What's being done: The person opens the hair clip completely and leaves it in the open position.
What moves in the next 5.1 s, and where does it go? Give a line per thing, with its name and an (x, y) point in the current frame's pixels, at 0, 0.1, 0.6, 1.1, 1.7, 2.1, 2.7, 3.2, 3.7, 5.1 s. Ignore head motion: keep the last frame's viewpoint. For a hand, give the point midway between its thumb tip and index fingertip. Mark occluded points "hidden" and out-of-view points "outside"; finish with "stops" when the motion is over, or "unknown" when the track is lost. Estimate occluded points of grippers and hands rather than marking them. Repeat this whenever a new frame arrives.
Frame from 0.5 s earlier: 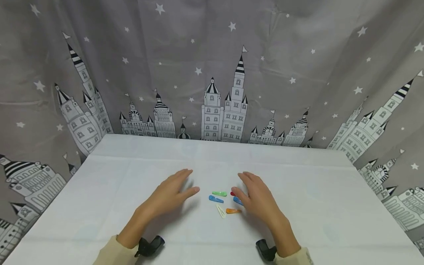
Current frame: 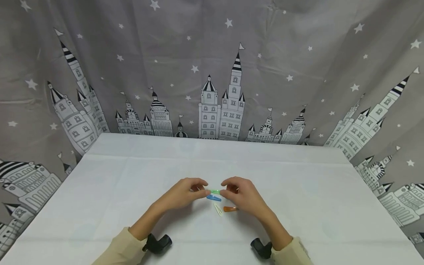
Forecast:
left hand: (202, 189) (202, 191) (202, 194) stops
right hand: (213, 189) (211, 191) (209, 196) stops

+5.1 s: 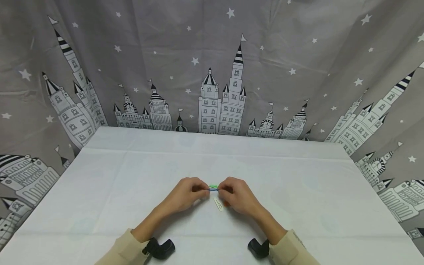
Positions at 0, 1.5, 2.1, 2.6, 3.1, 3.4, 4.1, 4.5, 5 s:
blue snap hair clip: (213, 190) (207, 201) (207, 204) (207, 207) (208, 211) (207, 213) (207, 217) (207, 215) (206, 205)
left hand: (202, 191) (197, 202) (197, 207) (197, 209) (198, 214) (197, 216) (197, 219) (197, 217) (195, 209)
right hand: (211, 191) (205, 203) (203, 208) (203, 210) (203, 215) (203, 216) (203, 219) (204, 218) (202, 208)

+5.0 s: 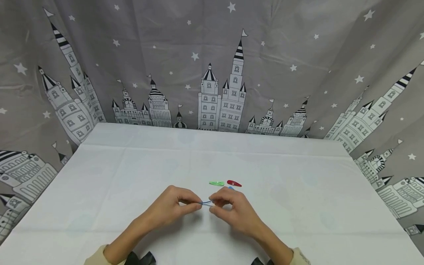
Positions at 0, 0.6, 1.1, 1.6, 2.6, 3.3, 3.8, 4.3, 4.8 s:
blue snap hair clip: (206, 202) (204, 199) (198, 197) (190, 190) (180, 189) stops
left hand: (195, 206) (192, 202) (186, 199) (179, 192) (169, 190) stops
right hand: (202, 205) (200, 201) (194, 201) (187, 192) (178, 190) stops

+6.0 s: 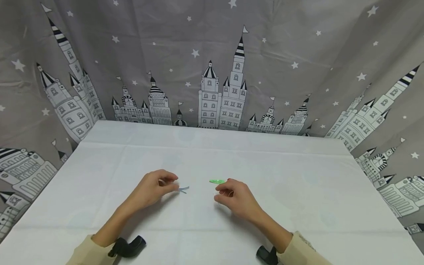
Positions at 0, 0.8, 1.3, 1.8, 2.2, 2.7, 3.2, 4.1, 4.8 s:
left hand: (171, 183) (203, 196) (207, 196) (207, 198) stops
right hand: (208, 195) (218, 198) (214, 201) (213, 202) (213, 203) (214, 203) (213, 203) (213, 200) (213, 199)

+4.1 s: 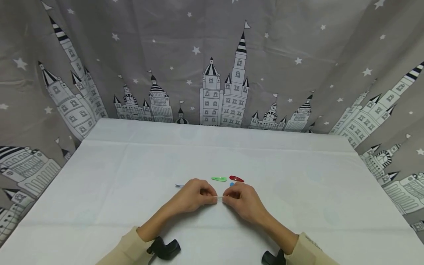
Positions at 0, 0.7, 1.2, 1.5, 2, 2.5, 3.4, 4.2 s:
white snap hair clip: (220, 197) (220, 196) (222, 199) (222, 204) (219, 209) (211, 201) (194, 192) (195, 190)
left hand: (209, 200) (209, 199) (212, 200) (212, 205) (210, 209) (202, 203) (184, 193) (185, 190)
right hand: (215, 198) (215, 197) (218, 200) (217, 206) (215, 212) (207, 205) (191, 194) (192, 192)

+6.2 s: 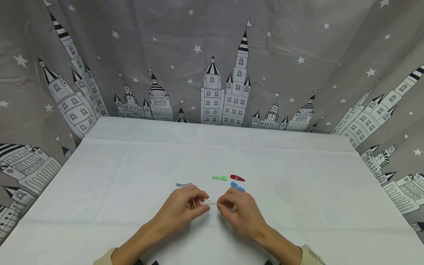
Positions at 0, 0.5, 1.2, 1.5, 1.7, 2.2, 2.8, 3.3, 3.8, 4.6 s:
white snap hair clip: (211, 203) (208, 205) (196, 200) (188, 198) (185, 197) (181, 198) stops
left hand: (201, 204) (197, 206) (185, 202) (177, 198) (175, 197) (171, 198) stops
right hand: (211, 205) (207, 208) (196, 203) (187, 200) (184, 199) (180, 201) stops

